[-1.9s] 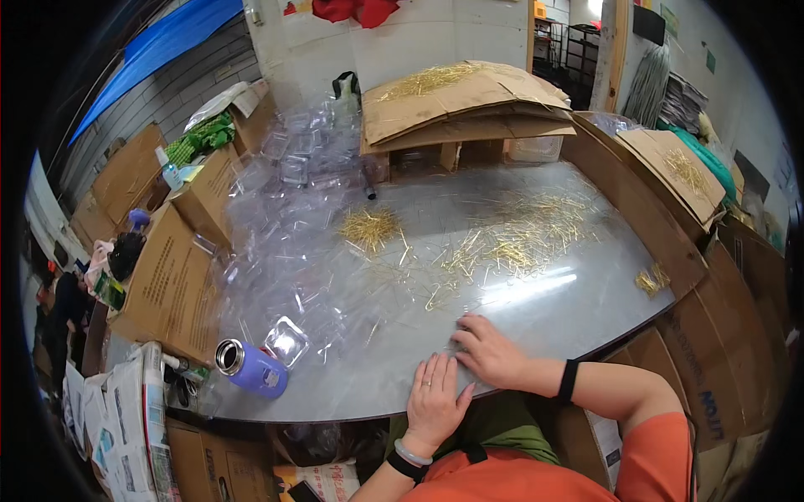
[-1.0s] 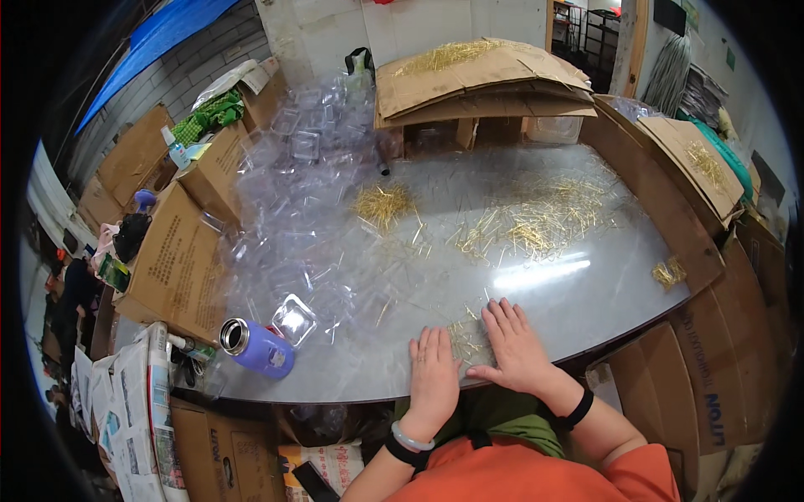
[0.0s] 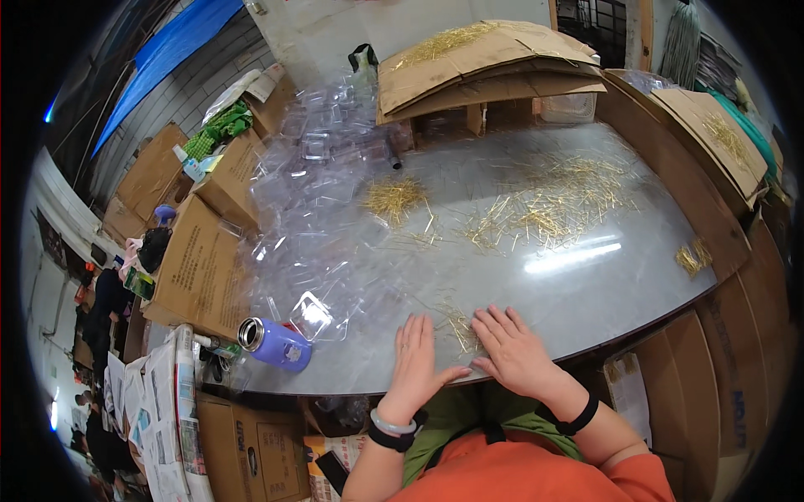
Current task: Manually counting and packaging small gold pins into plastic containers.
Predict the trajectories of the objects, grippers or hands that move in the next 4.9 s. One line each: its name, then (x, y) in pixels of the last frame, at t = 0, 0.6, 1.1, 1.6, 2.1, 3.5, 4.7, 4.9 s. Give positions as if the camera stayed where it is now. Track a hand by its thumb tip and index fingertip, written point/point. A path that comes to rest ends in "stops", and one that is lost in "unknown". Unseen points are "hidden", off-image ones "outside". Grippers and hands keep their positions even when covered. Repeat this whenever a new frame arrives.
bunch of gold pins: (457, 330) (480, 339) (475, 344) (457, 339) (459, 337) (461, 344) (453, 350) (477, 345)
left hand: (463, 368)/(426, 317) (482, 360)/(470, 316) (482, 363)/(467, 314) (470, 372)/(441, 300) (465, 365)/(448, 316) (455, 363)/(437, 326) (456, 368)/(436, 318) (466, 366)/(460, 323)
right hand: (476, 360)/(475, 323) (501, 344)/(497, 321) (488, 352)/(475, 330) (474, 344)/(472, 325) (480, 341)/(474, 329) (484, 350)/(477, 321) (476, 360)/(460, 335) (497, 354)/(484, 315)

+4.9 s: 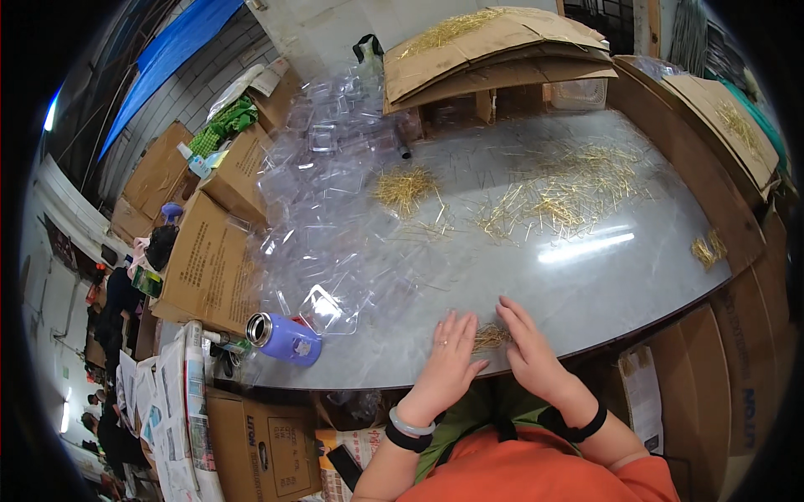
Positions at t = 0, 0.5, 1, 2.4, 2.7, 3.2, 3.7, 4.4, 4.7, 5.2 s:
left hand: (479, 360)/(472, 315) (480, 352)/(482, 325) (487, 355)/(485, 329) (486, 348)/(480, 322) (485, 351)/(487, 330) (480, 354)/(482, 327) (480, 359)/(475, 328) (485, 353)/(481, 320) (486, 353)/(481, 321) (483, 352)/(470, 316)
right hand: (510, 347)/(496, 307) (477, 270)/(463, 254) (454, 255)/(442, 241) (459, 283)/(445, 260) (505, 326)/(502, 291) (527, 310)/(533, 283) (513, 336)/(506, 313) (505, 289)/(490, 278) (481, 290)/(476, 277) (493, 299)/(490, 291)

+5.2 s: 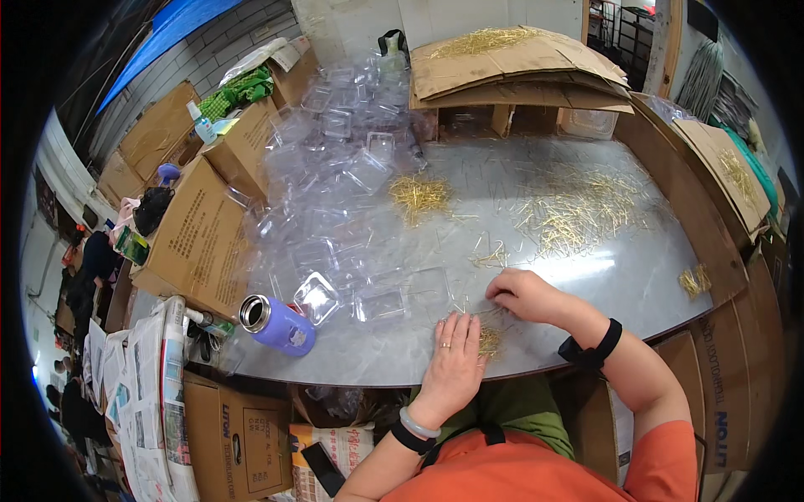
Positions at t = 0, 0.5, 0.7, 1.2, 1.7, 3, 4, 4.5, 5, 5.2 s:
bunch of gold pins: (489, 340) (480, 343) (474, 347) (485, 350) (488, 348) (499, 343) (489, 344) (488, 351) (512, 341) (501, 344)
left hand: (483, 357)/(475, 320) (479, 363)/(466, 322) (471, 368)/(443, 327) (488, 365)/(482, 318) (490, 359)/(482, 315) (494, 366)/(487, 317) (483, 368)/(478, 333) (497, 361)/(481, 312) (501, 364)/(499, 323) (501, 363)/(492, 317)
right hand: (496, 306)/(493, 298) (508, 350)/(501, 320) (498, 360)/(497, 321) (496, 358)/(491, 331) (504, 359)/(493, 327) (506, 357)/(514, 319) (500, 364)/(493, 334) (504, 361)/(495, 338) (529, 318)/(532, 291) (514, 319)/(503, 296)

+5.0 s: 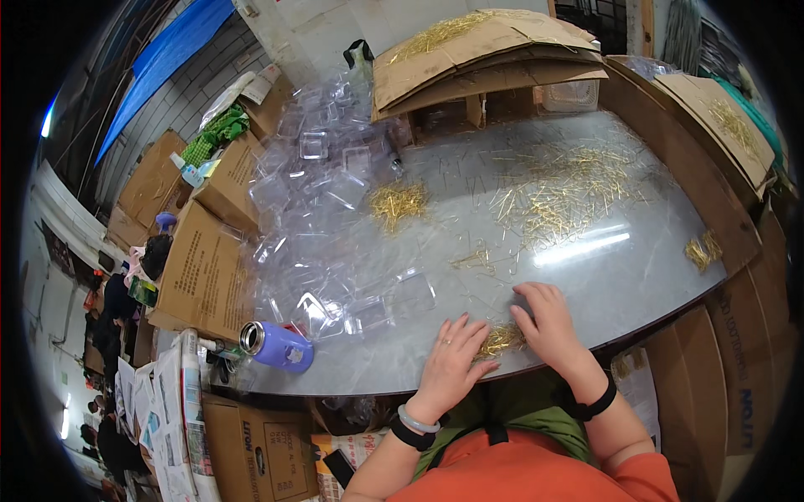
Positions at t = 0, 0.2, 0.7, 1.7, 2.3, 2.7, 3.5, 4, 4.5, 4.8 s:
bunch of gold pins: (500, 340) (489, 345) (500, 338) (491, 341) (484, 342) (485, 343) (484, 337) (484, 342) (478, 349) (471, 350)
left hand: (493, 364)/(484, 324) (492, 363)/(476, 318) (498, 368)/(480, 317) (497, 364)/(479, 315) (493, 362)/(474, 318) (495, 364)/(477, 319) (490, 355)/(468, 319) (497, 368)/(472, 320) (489, 371)/(463, 311) (491, 375)/(455, 307)
right hand: (515, 315)/(515, 286) (499, 317)/(486, 295) (530, 349)/(530, 330) (513, 330)/(504, 320) (509, 350)/(499, 310) (506, 339)/(496, 315) (503, 384)/(494, 367) (498, 356)/(493, 302) (495, 368)/(479, 321) (479, 362)/(470, 330)

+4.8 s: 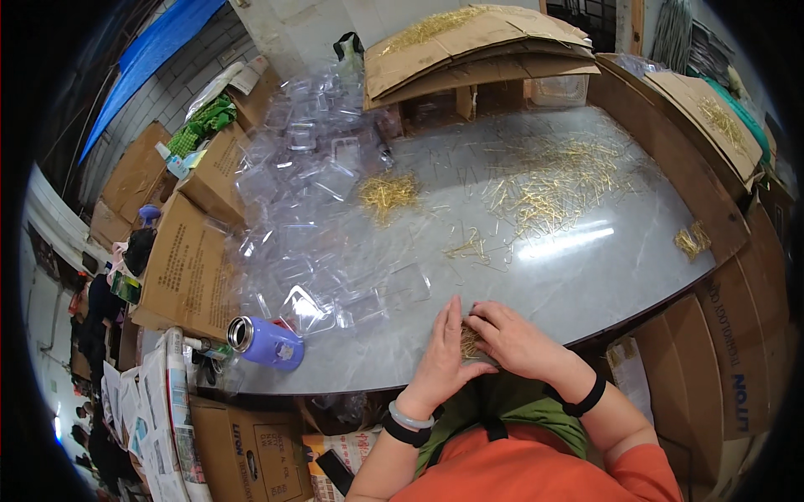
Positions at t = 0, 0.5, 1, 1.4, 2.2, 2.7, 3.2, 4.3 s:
bunch of gold pins: (470, 340) (463, 339) (480, 321) (482, 320) (482, 321) (479, 330) (472, 397) (485, 340)
clear plastic container: (406, 284) (406, 284) (406, 284) (402, 282) (451, 323) (488, 394) (473, 400) (486, 340)
left hand: (490, 365)/(454, 295) (462, 356)/(449, 323) (466, 335)/(457, 310) (397, 286)/(421, 299) (440, 332)/(459, 339) (457, 393)/(460, 414) (456, 395)/(472, 393) (485, 365)/(471, 317)
right hand: (478, 352)/(469, 320) (479, 355)/(468, 318) (497, 331)/(489, 302) (500, 327)/(492, 299) (501, 332)/(489, 306) (499, 340)/(483, 316) (491, 402)/(475, 379) (500, 358)/(497, 310)

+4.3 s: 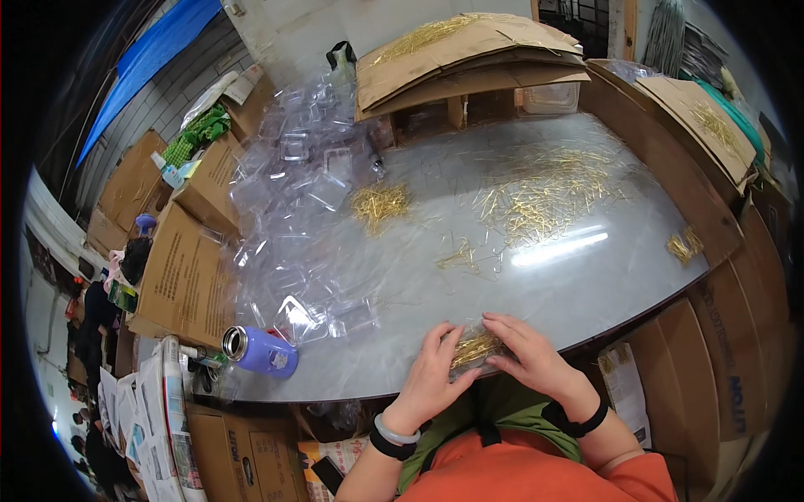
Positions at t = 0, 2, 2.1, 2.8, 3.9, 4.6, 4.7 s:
bunch of gold pins: (474, 349) (479, 345) (481, 345) (488, 342) (485, 337) (494, 336) (497, 336)
clear plastic container: (474, 349) (482, 344) (483, 345) (486, 341) (484, 339) (492, 339) (494, 338)
left hand: (475, 373)/(460, 326) (470, 364)/(465, 328) (470, 363)/(465, 327) (472, 360)/(476, 327) (473, 357)/(471, 324) (478, 355)/(481, 326) (479, 356)/(481, 328)
right hand: (490, 366)/(485, 320) (505, 332)/(502, 318) (503, 332)/(501, 319) (513, 339)/(514, 335) (498, 333)/(503, 326) (493, 310)/(495, 304) (494, 308)/(497, 301)

